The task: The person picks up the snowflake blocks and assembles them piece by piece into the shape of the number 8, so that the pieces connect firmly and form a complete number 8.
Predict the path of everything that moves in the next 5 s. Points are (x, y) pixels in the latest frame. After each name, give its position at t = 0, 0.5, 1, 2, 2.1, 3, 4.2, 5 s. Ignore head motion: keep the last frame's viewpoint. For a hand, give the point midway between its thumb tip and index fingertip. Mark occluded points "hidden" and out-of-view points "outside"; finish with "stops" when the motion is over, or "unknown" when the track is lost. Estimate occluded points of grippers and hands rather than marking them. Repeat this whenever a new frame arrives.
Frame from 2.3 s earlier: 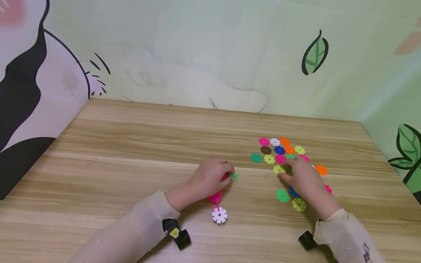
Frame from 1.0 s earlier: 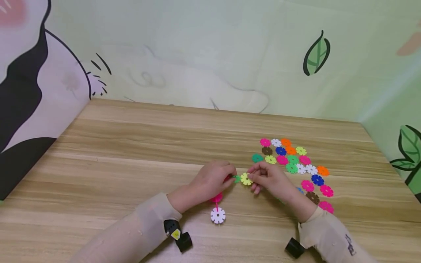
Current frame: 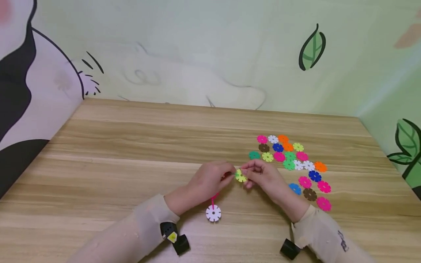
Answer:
chain of linked snowflake blocks: (213, 199) (211, 204) (210, 204) (210, 204) (210, 204) (208, 203) (206, 205) (214, 206)
yellow snowflake block: (241, 176) (236, 178) (236, 177) (234, 177) (234, 176) (232, 174) (230, 173) (226, 176)
green snowflake block: (289, 165) (289, 165) (287, 164) (283, 161) (280, 159) (241, 177) (238, 174) (234, 177)
right hand: (237, 167) (235, 166) (266, 153) (276, 158) (273, 157) (239, 177) (234, 173) (243, 170)

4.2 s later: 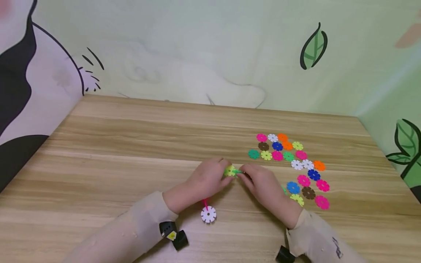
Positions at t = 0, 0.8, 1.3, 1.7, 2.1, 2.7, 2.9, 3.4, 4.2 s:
light blue snowflake block: (293, 188) (293, 188) (293, 188) (292, 187) (293, 188) (289, 177) (279, 171) (253, 174) (243, 176)
right hand: (234, 171) (243, 168) (272, 174) (282, 183) (283, 184) (280, 171) (272, 164) (246, 167) (238, 169)

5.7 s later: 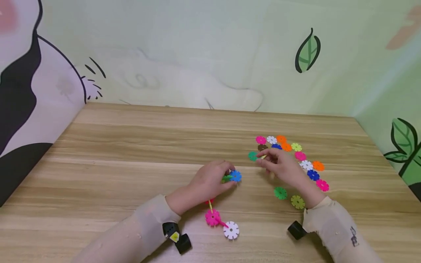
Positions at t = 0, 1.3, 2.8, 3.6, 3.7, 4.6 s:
chain of linked snowflake blocks: (210, 207) (211, 207) (211, 208) (208, 209) (208, 209) (202, 205)
light blue snowflake block: (236, 176) (235, 176) (235, 176) (232, 174) (230, 174) (223, 173)
pink snowflake block: hidden (279, 156) (242, 178) (240, 177) (239, 177) (230, 174)
right hand: (251, 158) (273, 154) (239, 176) (237, 175) (236, 175) (278, 158)

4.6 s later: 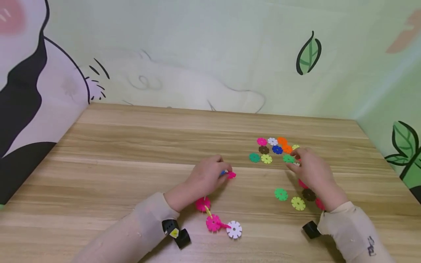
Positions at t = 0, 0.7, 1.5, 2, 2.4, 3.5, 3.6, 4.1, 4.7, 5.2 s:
chain of linked snowflake blocks: (203, 205) (214, 209) (213, 209) (213, 209) (213, 209) (209, 212) stops
yellow snowflake block: hidden (212, 192) (212, 192) (212, 193) (213, 194) (208, 198) stops
white snowflake block: hidden (298, 165) (271, 161) (245, 168) (239, 173) (234, 177) stops
right hand: (279, 159) (288, 164) (263, 156) (240, 164) (235, 168) (230, 165) (232, 165) (253, 153) (250, 156) (250, 157)

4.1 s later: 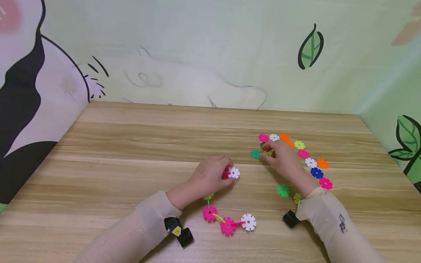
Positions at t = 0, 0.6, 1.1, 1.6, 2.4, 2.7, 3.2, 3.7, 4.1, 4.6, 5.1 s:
teal snowflake block: (256, 154) (256, 155) (257, 155) (257, 155) (257, 156) (258, 156) (258, 156) (243, 168) (239, 170) (236, 170) (235, 171)
right hand: (254, 150) (252, 153) (252, 154) (252, 153) (252, 153) (252, 154) (253, 153) (241, 167) (237, 171) (232, 171) (233, 171)

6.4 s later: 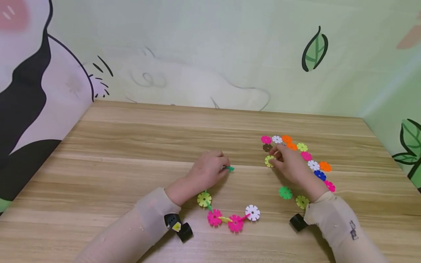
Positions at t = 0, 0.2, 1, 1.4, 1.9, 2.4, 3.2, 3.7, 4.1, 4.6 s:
yellow snowflake block: (205, 199) (204, 199) (206, 200) (207, 201) (207, 202) (210, 206) (206, 209) stops
green snowflake block: (200, 193) hidden hidden hidden hidden (212, 197) (207, 200) (206, 198) stops
yellow snowflake block: (269, 161) (266, 160) (243, 173) (243, 173) (245, 174) (242, 175) (237, 176) (235, 171) (233, 170) (232, 169)
left hand: (225, 166) (226, 167) (228, 167) (229, 168) (231, 170) (232, 169) (235, 172) (232, 170) (230, 168) (228, 167)
right hand: (263, 156) (261, 156) (240, 166) (240, 166) (240, 166) (237, 166) (233, 160) (270, 150) (284, 155) (284, 153)

